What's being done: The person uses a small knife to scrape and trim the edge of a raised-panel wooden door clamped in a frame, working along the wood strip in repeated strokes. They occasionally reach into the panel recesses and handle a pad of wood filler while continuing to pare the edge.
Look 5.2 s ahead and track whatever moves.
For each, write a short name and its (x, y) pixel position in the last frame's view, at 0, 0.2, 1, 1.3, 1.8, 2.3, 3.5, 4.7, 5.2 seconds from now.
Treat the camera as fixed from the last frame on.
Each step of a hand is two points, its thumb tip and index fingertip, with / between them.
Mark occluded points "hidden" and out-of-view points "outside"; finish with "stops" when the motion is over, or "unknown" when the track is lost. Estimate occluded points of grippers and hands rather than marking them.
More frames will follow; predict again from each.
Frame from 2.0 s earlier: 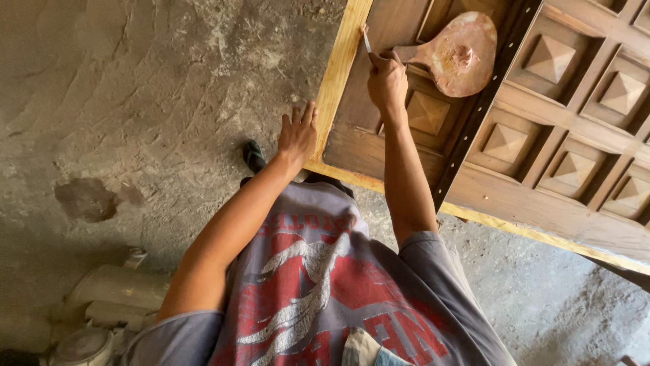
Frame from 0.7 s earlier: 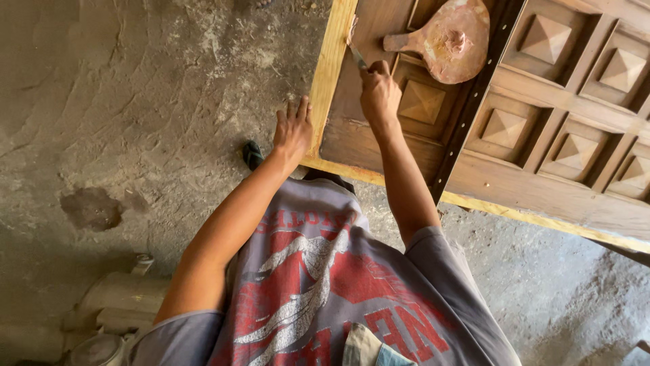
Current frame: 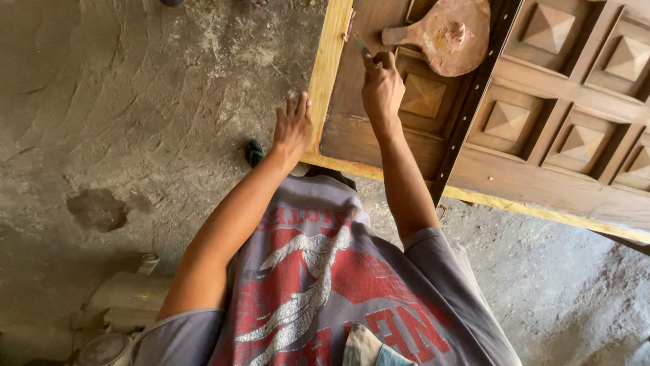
small knife: (365, 51) (360, 58) (359, 24) (350, 65) (358, 24) (358, 29) (360, 27) (358, 34) (369, 17)
right hand: (367, 62)/(360, 48) (364, 68)/(356, 55) (366, 33)/(357, 18) (356, 73)/(346, 65) (357, 29)/(353, 24) (358, 35)/(352, 24) (365, 30)/(354, 22) (359, 43)/(350, 32) (375, 20)/(364, 13)

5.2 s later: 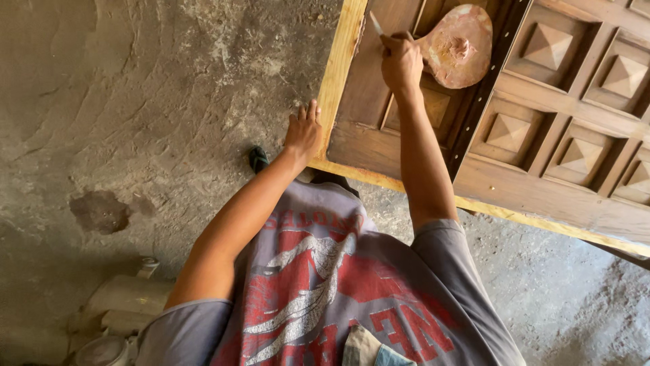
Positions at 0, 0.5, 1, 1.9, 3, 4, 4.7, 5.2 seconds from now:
small knife: (379, 29) (358, 81) (385, 41) (373, 137) (412, 191) (466, 102) (461, 80) (428, 52)
left hand: (320, 122)/(321, 95) (318, 122)/(320, 95) (211, 183)/(210, 166) (209, 193)/(209, 183) (209, 178)/(210, 170) (315, 138)/(313, 117) (402, 76)/(395, 43) (416, 68)/(415, 30)
right hand: (384, 33)/(374, 26) (360, 90)/(353, 81) (391, 46)/(387, 31) (378, 138)/(378, 135) (413, 204)/(415, 199) (472, 119)/(473, 104) (466, 93)/(462, 77) (437, 73)/(435, 62)

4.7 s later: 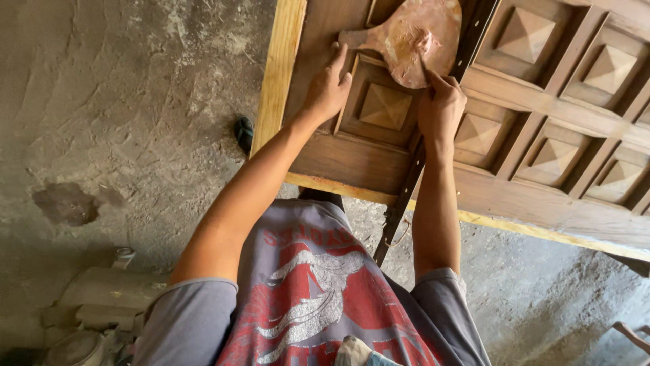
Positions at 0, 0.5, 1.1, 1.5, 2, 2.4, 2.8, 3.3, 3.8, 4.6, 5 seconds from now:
small knife: (426, 71) (384, 41) (452, 147) (446, 137) (336, 23) (320, 5) (322, 5) (332, 17) (318, 9) (319, 18) (321, 22)
wooden paddle with pink filler: (414, 40) (424, 34) outside outside outside stops
left hand: (358, 68)/(349, 28) (373, 59)/(369, 14) (400, 53)/(383, 37) outside (219, 122)/(205, 103) (202, 160)/(189, 145) (277, 84)/(261, 52) (280, 83)/(248, 32) (282, 87)/(251, 37) stops
right hand: (431, 86)/(427, 68) (394, 67)/(392, 53) (449, 163)/(454, 153) (446, 153)/(451, 141) (341, 30)/(338, 13) (322, 18)/(313, 0) (323, 13)/outside (335, 18)/outside (324, 25)/(314, 10) (318, 25)/(317, 6) (323, 29)/(319, 18)

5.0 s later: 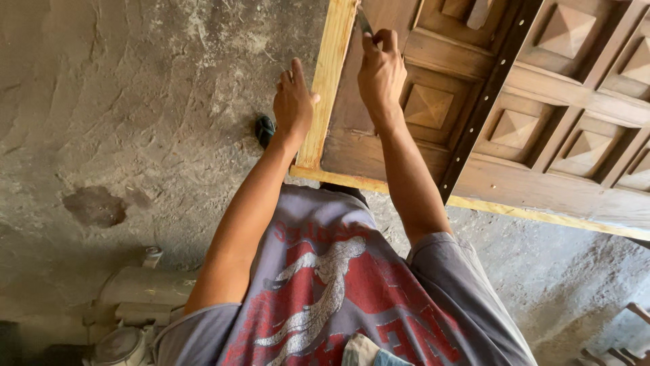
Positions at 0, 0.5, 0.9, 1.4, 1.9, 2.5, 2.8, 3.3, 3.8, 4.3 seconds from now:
small knife: (366, 25) (370, 29) (360, 19) (368, 30) (359, 24) (367, 10) (373, 3) (358, 64) (371, 23) (371, 39)
right hand: (369, 33)/(363, 22) (370, 41)/(366, 29) (361, 33)/(355, 24) (370, 39)/(364, 27) (360, 35)/(351, 26) (367, 16)/(362, 7) (376, 11)/outside (370, 73)/(360, 66) (388, 34)/(371, 19) (385, 35)/(366, 27)

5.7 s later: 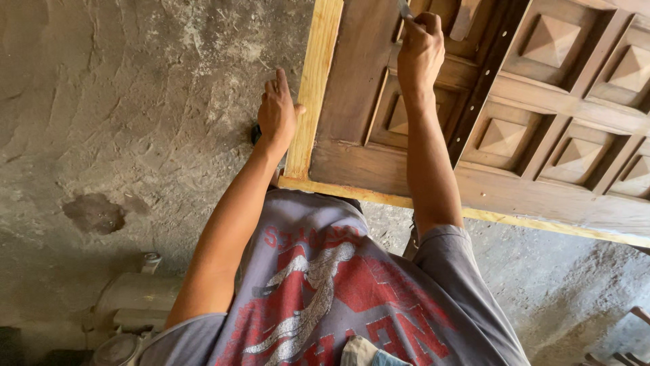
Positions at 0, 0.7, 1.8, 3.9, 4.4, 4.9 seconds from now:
right hand: (407, 15)/(404, 0) (401, 10)/(398, 21) (405, 16)/outside (407, 7)/outside unknown

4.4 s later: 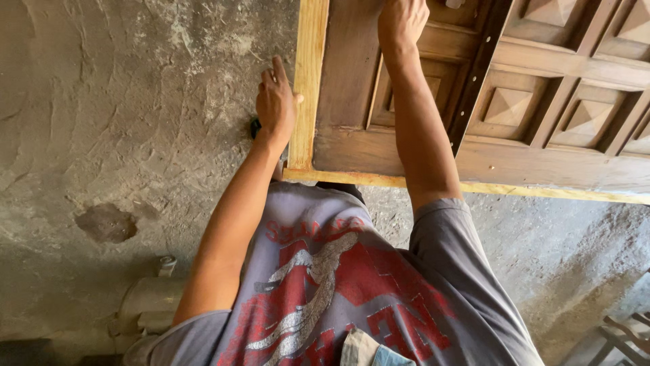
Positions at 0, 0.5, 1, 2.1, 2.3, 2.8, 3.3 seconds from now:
small knife: hidden hidden (416, 185) (395, 247) (414, 256) (373, 314) outside
left hand: (300, 89)/(271, 41) (304, 90)/(273, 44) (306, 89)/(281, 53) (405, 202)/(405, 220) (420, 224)/(425, 225) (390, 269)/(390, 278) (409, 361)/(425, 359)

